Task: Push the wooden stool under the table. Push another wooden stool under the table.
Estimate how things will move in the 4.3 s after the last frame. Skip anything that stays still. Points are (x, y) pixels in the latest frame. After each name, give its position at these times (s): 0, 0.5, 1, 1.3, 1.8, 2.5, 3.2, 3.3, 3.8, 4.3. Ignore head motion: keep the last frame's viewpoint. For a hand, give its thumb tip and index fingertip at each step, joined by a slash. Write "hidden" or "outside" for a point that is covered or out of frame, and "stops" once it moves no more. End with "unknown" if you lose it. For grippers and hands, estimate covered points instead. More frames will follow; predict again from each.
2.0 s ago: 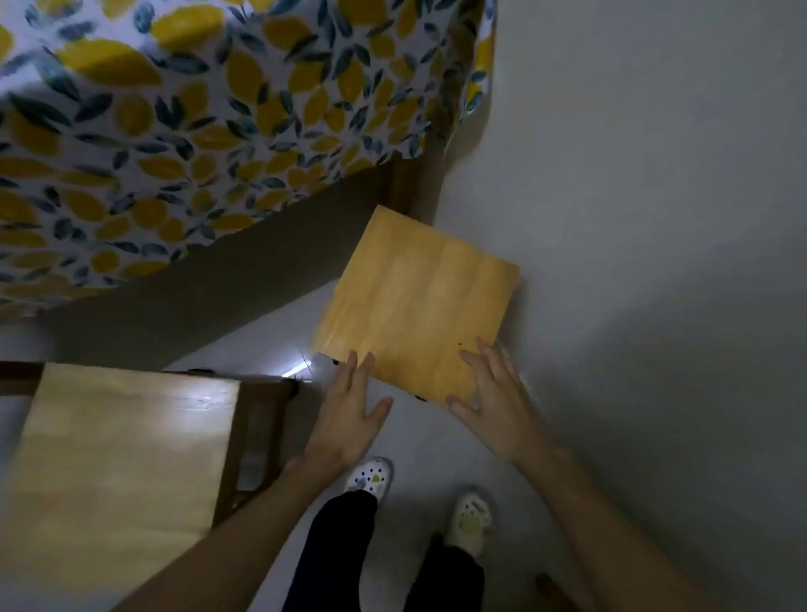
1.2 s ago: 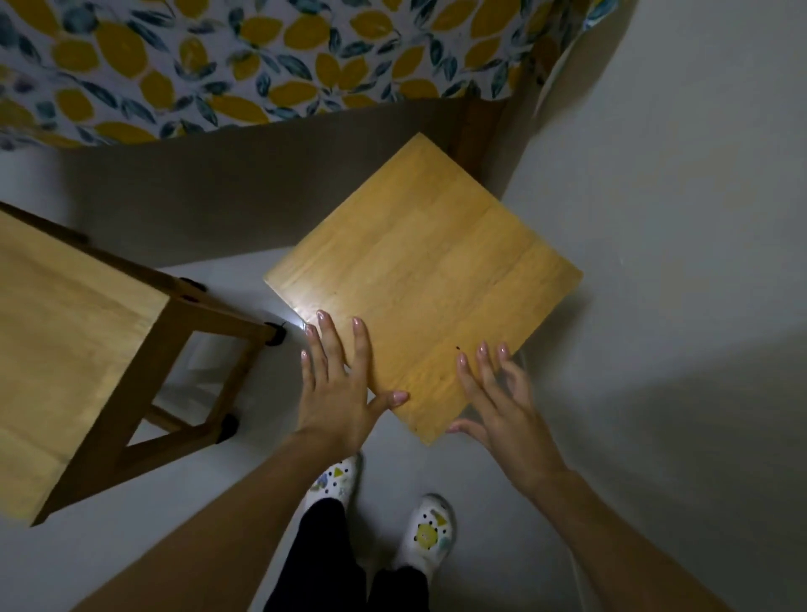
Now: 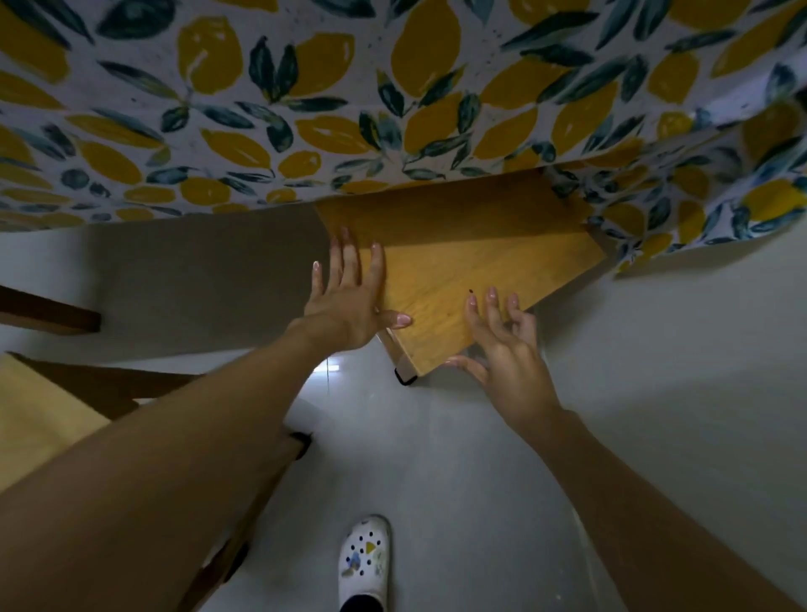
square wooden stool: (460, 246) (443, 267) (443, 267) (443, 267) (443, 267) (443, 267) (443, 267) (443, 267) hidden hidden
square wooden stool: (44, 423) (44, 423) (44, 423) (183, 417) (201, 392) (176, 280) (192, 326) (192, 326) (192, 326) hidden
left hand: (412, 317)/(378, 240) (284, 429)/(248, 371) outside outside outside outside outside unknown
right hand: (446, 361)/(469, 312) (363, 444)/(401, 359) outside/(106, 606) outside/(106, 601) outside/(124, 512) (21, 363)/(65, 276) outside unknown

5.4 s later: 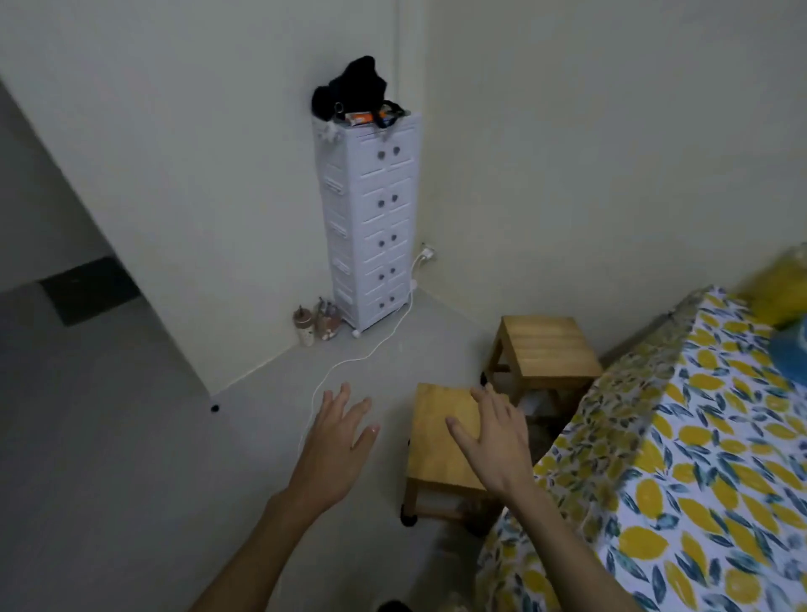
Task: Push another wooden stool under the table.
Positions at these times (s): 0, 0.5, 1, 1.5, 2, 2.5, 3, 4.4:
square wooden stool: (549, 350) (549, 350) (549, 350) (549, 350) (549, 350) (554, 347) (606, 368) (612, 374)
square wooden stool: (451, 435) (451, 435) (451, 435) (451, 435) (451, 435) (451, 435) (451, 435) (464, 472)
left hand: (375, 420)/(370, 392) (381, 280)/(386, 267) (421, 233)/(432, 227) (477, 258)/(489, 258) (510, 314)/(521, 310) (521, 326)/(531, 324) (570, 349)/(579, 344) (427, 393)/(449, 394)
right hand: (450, 415)/(472, 388) (433, 274)/(457, 274) (458, 252)/(482, 254) (498, 283)/(521, 292) (512, 330)/(530, 345) (517, 342)/(535, 356) (572, 365)/(595, 375) (415, 406)/(430, 426)

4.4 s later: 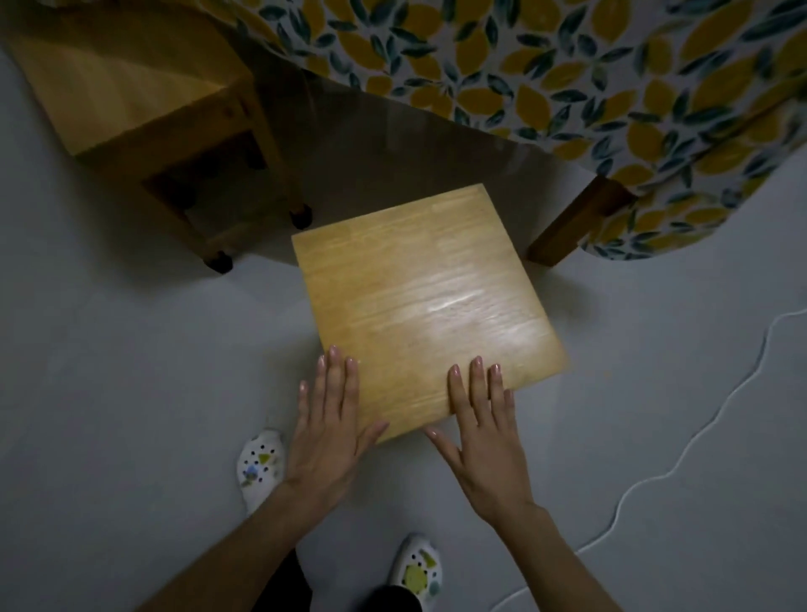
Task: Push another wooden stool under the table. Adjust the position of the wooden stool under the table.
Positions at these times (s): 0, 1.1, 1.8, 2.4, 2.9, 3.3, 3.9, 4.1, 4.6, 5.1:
square wooden stool: (132, 76) (132, 76) (132, 76) (132, 76) (161, 77) (169, 88) (165, 123) (168, 139) (176, 96) (189, 84)
square wooden stool: (426, 307) (453, 173) (453, 184) (498, 212) stops
left hand: (382, 411)/(347, 360) (424, 163)/(391, 131) (418, 163)/(397, 130) (165, 77)/(154, 49) (48, 86)/(51, 39) (46, 105)/(58, 52) (71, 167)/(57, 122) (77, 178)/(71, 139) (85, 130)/(77, 78) (99, 98)/(91, 46)
right hand: (430, 423)/(458, 366) (457, 179)/(475, 159) (460, 160)/(479, 134) (262, 100)/(307, 75) (30, 123)/(87, 83) (59, 133)/(92, 90) (100, 185)/(109, 135) (117, 197)/(121, 142) (106, 144)/(133, 87) (118, 114)/(141, 57)

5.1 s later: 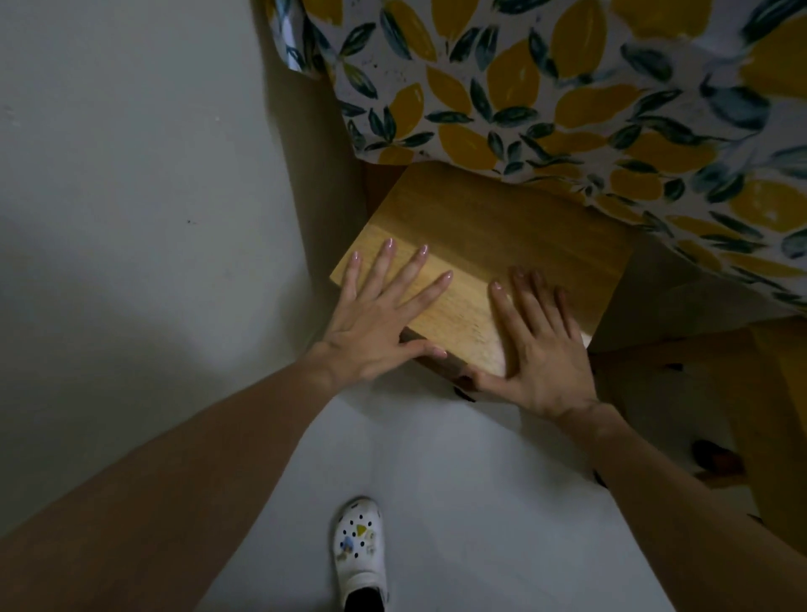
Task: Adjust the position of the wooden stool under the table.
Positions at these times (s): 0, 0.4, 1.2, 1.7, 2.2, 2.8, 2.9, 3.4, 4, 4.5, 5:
square wooden stool: (485, 259) (487, 259) (423, 248) stops
square wooden stool: (769, 423) (769, 423) (769, 423) (744, 398) (764, 405) (801, 424) outside outside outside outside outside
left hand: (445, 344)/(445, 267) (461, 341)/(455, 263) (688, 440)/(676, 356) (787, 466)/outside (793, 468)/outside outside outside outside outside outside unknown
right hand: (463, 370)/(497, 282) (479, 361)/(506, 273) (734, 491)/outside outside outside outside outside outside outside outside unknown

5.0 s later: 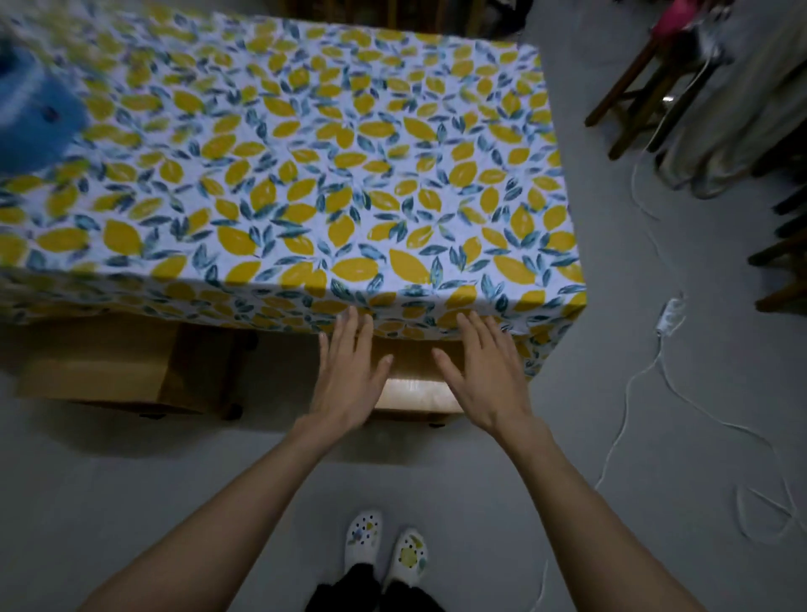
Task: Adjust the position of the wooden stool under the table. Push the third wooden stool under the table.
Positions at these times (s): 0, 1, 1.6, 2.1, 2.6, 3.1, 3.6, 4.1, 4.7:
left hand: (388, 349)/(364, 308) (572, 129)/(536, 111) outside outside outside outside outside (245, 27)/(247, 76) (258, 105)/(248, 117)
right hand: (438, 345)/(463, 308) (638, 81)/(626, 58) outside outside outside outside outside (232, 22)/(217, 56) (257, 108)/(232, 112)

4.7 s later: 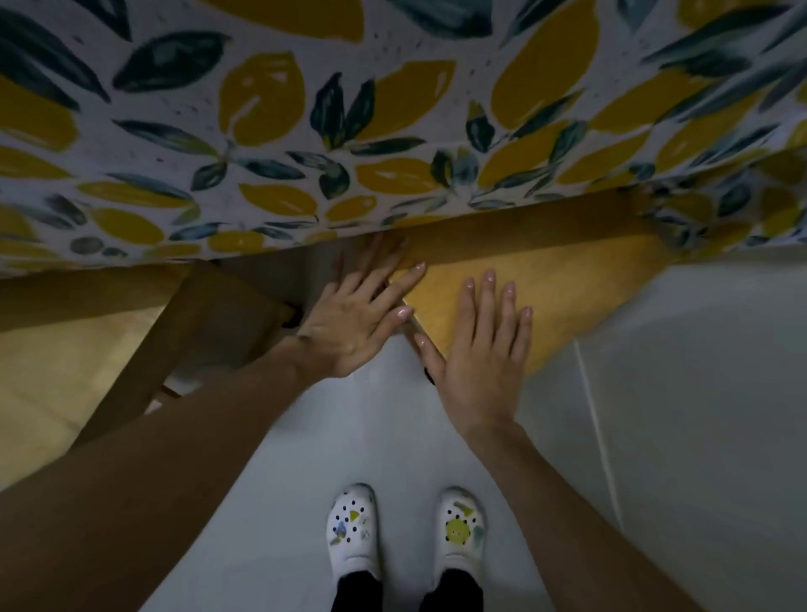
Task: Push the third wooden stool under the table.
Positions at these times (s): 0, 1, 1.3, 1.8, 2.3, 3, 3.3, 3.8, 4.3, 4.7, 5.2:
square wooden stool: (517, 265) (504, 312) (499, 309) (507, 295) (525, 271) (523, 244) (521, 233) (527, 236) (578, 230) stops
square wooden stool: (69, 353) (69, 353) (69, 353) (69, 353) (69, 353) (69, 353) (69, 353) (69, 353) (69, 353) (43, 324) (62, 320)
left hand: (404, 308)/(416, 261) (451, 400)/(444, 333) (451, 402)/(448, 327) (492, 420)/(480, 366) (537, 391)/(508, 325) (534, 355)/(510, 290) (521, 334)/(506, 268) (528, 327)/(510, 262) (195, 365)/(184, 304) outside outside
right hand: (424, 332)/(476, 287) (527, 476)/(536, 405) (491, 437)/(507, 374) (566, 411)/(554, 353) (613, 376)/(589, 325) (613, 343)/(583, 290) (605, 329)/(579, 273) (588, 334)/(581, 270) (293, 374)/(327, 302) outside outside/(18, 393)

